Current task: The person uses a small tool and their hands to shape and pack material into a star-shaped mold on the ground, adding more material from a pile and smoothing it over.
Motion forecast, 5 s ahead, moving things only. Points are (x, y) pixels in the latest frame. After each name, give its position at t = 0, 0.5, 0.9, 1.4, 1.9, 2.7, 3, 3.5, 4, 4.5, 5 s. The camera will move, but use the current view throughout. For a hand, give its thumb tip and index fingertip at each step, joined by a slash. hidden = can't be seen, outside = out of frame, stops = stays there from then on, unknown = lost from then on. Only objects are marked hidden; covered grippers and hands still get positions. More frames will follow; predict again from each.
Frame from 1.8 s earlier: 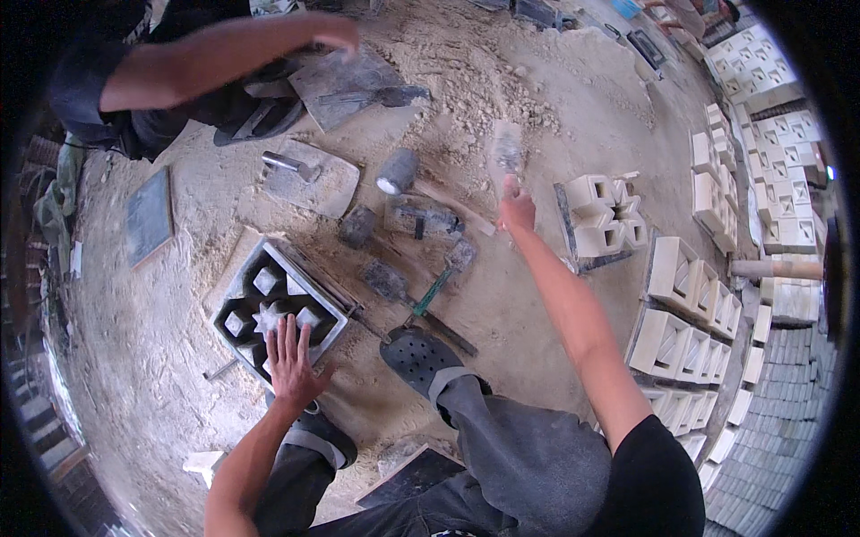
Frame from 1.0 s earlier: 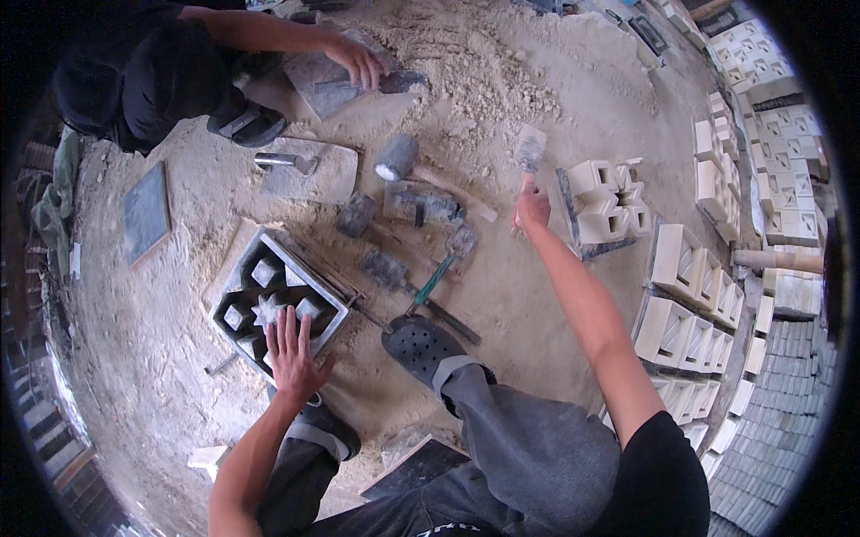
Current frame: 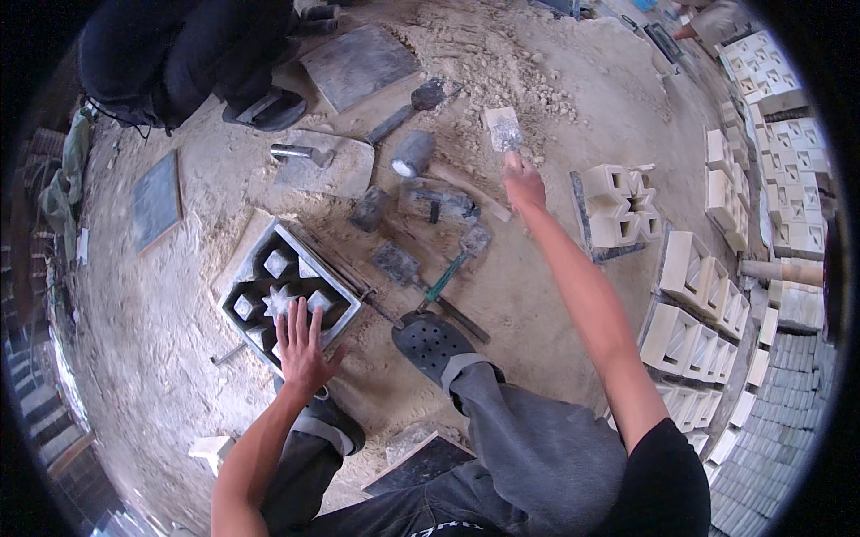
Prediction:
small trowel with wooden handle: (509, 145) (505, 164) (553, 219) (525, 209) (527, 208) (489, 168) (488, 147) (496, 126) (496, 105) (490, 105) (519, 123)
left hand: (342, 350)/(317, 308) (346, 348)/(319, 307) (346, 349)/(318, 308) (345, 350)/(316, 307) (345, 351)/(319, 308) (345, 350)/(319, 307) (344, 350)/(319, 308) (341, 352)/(323, 313) (345, 358)/(328, 318) (342, 354)/(326, 315) (354, 363)/(327, 303)
right hand: (505, 167)/(513, 162) (517, 169)/(524, 185) (573, 226)/(579, 233) (545, 220)/(549, 225) (547, 220)/(550, 221) (496, 175)/(503, 198) (493, 149)/(498, 174) (500, 124)/(506, 145) (491, 101)/(495, 119) (488, 104)/(493, 126) (522, 126)/(524, 139)

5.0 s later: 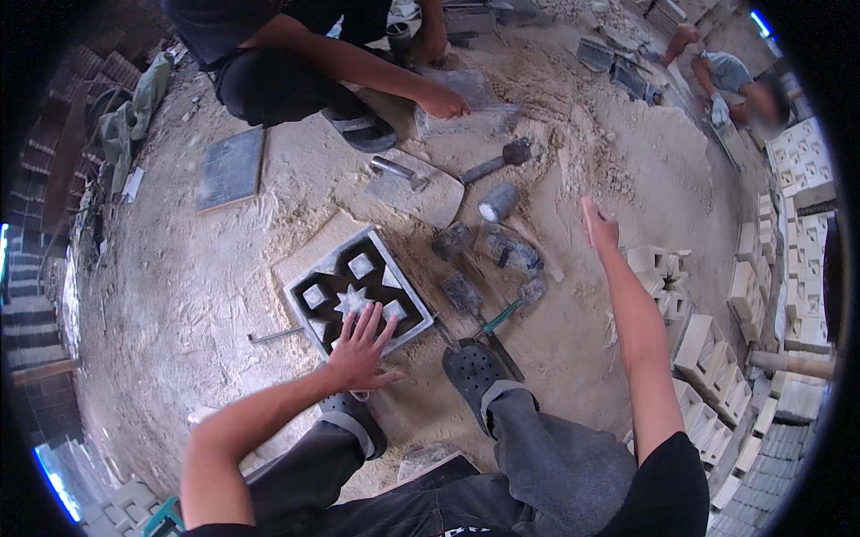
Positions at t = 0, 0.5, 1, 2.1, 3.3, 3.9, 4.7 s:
small trowel with wooden handle: (583, 196) (572, 222) (560, 235) (348, 290) (343, 316) (343, 319) (350, 320)
left hand: (400, 376)/(390, 316) (329, 366)/(304, 306) (331, 381)/(289, 324) (335, 312)/(280, 275) (361, 334)/(289, 293) unknown
right hand: (585, 199)/(584, 210) (584, 247)/(585, 243) (573, 257)/(577, 250) (378, 304)/(381, 279) (384, 352)/(367, 321) (386, 357)/(365, 326) (393, 356)/(368, 330)

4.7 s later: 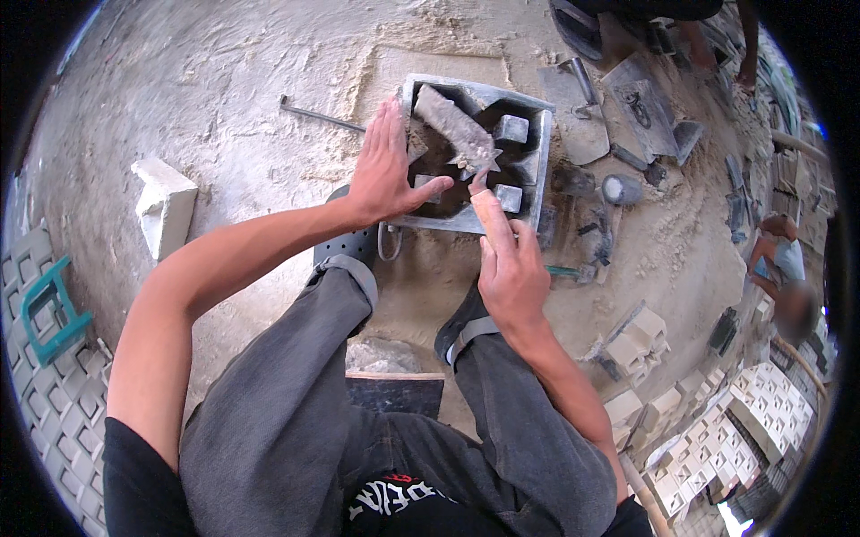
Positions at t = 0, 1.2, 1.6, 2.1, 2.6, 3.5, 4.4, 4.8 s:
small trowel with wooden handle: (477, 170) (627, 238) (617, 285) (659, 246) (658, 234) (544, 169) (491, 148) (494, 134)
left hand: (448, 184)/(396, 102) (436, 235)/(494, 196) (421, 198)/(453, 135) (444, 164)/(455, 92) (433, 131)/(446, 69) (430, 35)/(451, 73) stops
right hand: (488, 243)/(497, 198) (613, 268)/(623, 267) (618, 293)/(609, 304) (660, 248)/(650, 261) (658, 236)/(646, 242) (591, 215)/(593, 188) (550, 143)/(532, 134) (558, 130)/(538, 123)

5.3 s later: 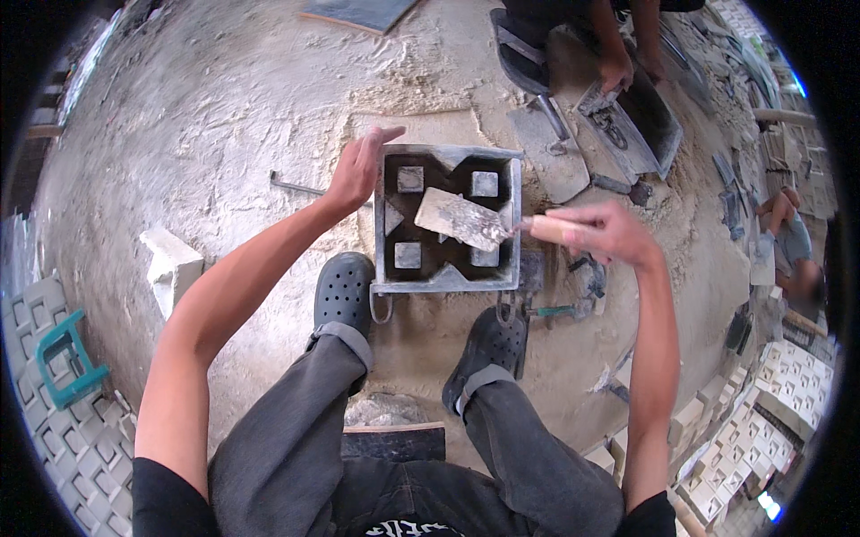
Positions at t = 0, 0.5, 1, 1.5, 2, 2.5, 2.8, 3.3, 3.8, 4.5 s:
small trowel with wooden handle: (504, 228) (636, 314) (632, 276) (663, 233) (656, 253) (636, 260) (596, 243) (499, 238) (504, 237) (533, 228)
left hand: (380, 128)/(400, 132) (445, 211)/(439, 150) (431, 211)/(435, 151) (434, 221)/(431, 156) (430, 221)/(430, 156) (428, 224)/(427, 149) (431, 153)/(437, 131) (516, 124)/(513, 157) (509, 118)/(509, 153) (461, 180)/(459, 139)
right hand: (565, 237)/(552, 216) (639, 334)/(641, 331) (635, 285)/(630, 290) (664, 230)/(659, 244) (656, 261)/(652, 264) (638, 295)/(641, 286) (612, 287)/(616, 270) (552, 268)/(541, 252) (560, 254)/(540, 246) (583, 252)/(561, 243)

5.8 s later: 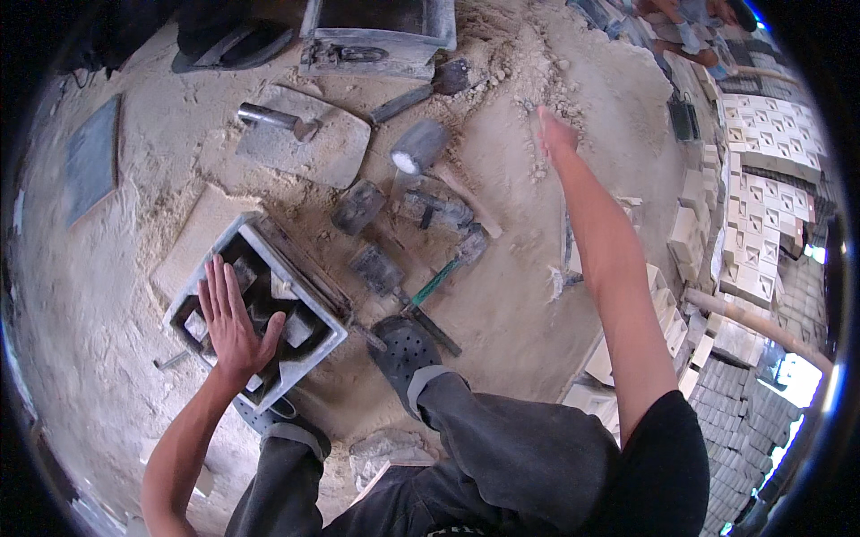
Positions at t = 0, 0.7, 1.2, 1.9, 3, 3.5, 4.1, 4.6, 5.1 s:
small trowel with wooden handle: (540, 110) (427, 197) (280, 320) (296, 326) (559, 167) (540, 84) (494, 130) (342, 237) (272, 287)
left hand: (277, 311)/(225, 264) (178, 268)/(189, 238) (186, 196)/(237, 198) (199, 244)/(233, 226) (250, 342)/(220, 290) (268, 341)/(227, 284) (260, 332)/(198, 276) (264, 329)/(187, 280) (264, 331)/(185, 289)
right hand: (539, 106)/(538, 122) (465, 236)/(464, 211) (333, 336)/(325, 310) (347, 334)/(336, 311) (555, 172)/(554, 183) (532, 85)/(533, 96) (516, 165)/(516, 151) (406, 288)/(400, 248) (347, 322)/(316, 308)

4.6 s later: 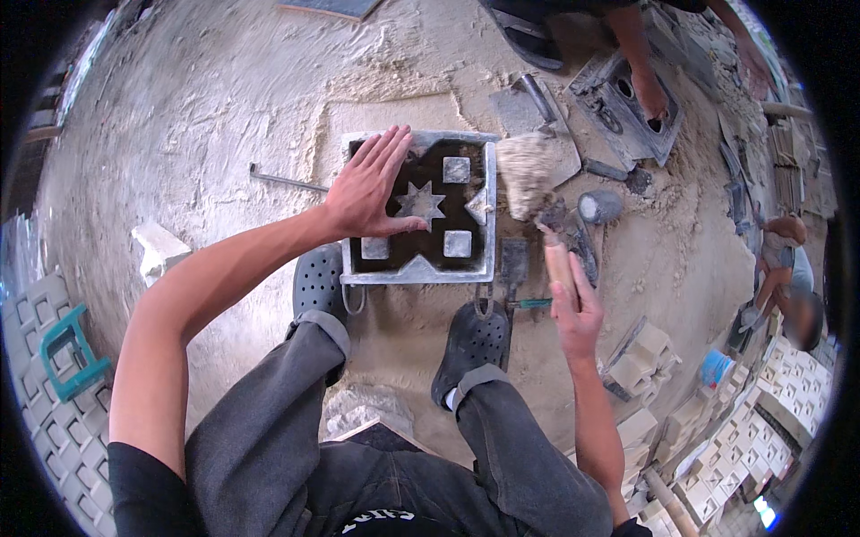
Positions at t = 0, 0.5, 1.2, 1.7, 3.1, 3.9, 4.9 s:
small trowel with wooden handle: (540, 217) (481, 200) (624, 275) (669, 287) (564, 229) (470, 259) (659, 319)
left hand: (422, 224)/(407, 132) (420, 225)/(397, 135) (413, 215)/(419, 144) (410, 267)/(425, 198) (389, 294)/(379, 186) unknown
right hand: (556, 284)/(568, 257) (505, 272)/(508, 242) (608, 306)/(622, 300) (669, 286)/(658, 290) (579, 285)/(585, 259) (527, 311)/(509, 292) (650, 327)/(648, 335)

